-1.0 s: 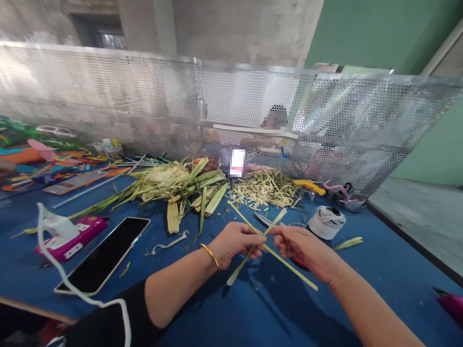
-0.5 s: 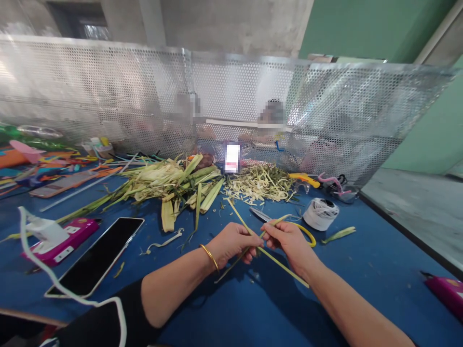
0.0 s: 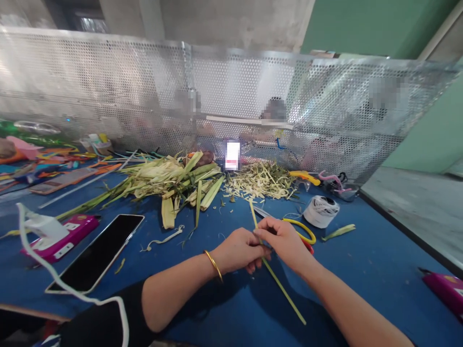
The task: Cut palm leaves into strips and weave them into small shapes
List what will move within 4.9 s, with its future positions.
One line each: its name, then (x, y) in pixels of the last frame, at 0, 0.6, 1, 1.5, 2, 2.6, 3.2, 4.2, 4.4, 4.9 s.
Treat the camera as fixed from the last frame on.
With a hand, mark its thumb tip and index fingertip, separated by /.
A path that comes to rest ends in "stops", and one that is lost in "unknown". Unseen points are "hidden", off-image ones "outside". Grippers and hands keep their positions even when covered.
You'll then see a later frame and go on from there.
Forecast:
crossed palm leaf strips: (262, 253) (252, 223) (250, 224) (249, 224) (253, 228) (257, 233) (259, 234) (264, 240) (258, 226) (257, 227)
left hand: (272, 253)/(270, 263) (261, 223)/(259, 222) (262, 225)/(258, 223) (259, 219)/(253, 226) (261, 223)/(258, 228) (261, 227)/(261, 231) (267, 226)/(260, 238) (271, 231)/(265, 243) (262, 227)/(261, 232) (262, 233)/(261, 228)
right hand: (254, 230)/(259, 237) (259, 242)/(245, 240) (257, 245)/(247, 245) (265, 229)/(270, 243) (269, 230)/(271, 239) (269, 239)/(268, 239) (266, 223)/(266, 230) (276, 220)/(270, 221) (261, 245)/(247, 241) (256, 250)/(251, 258)

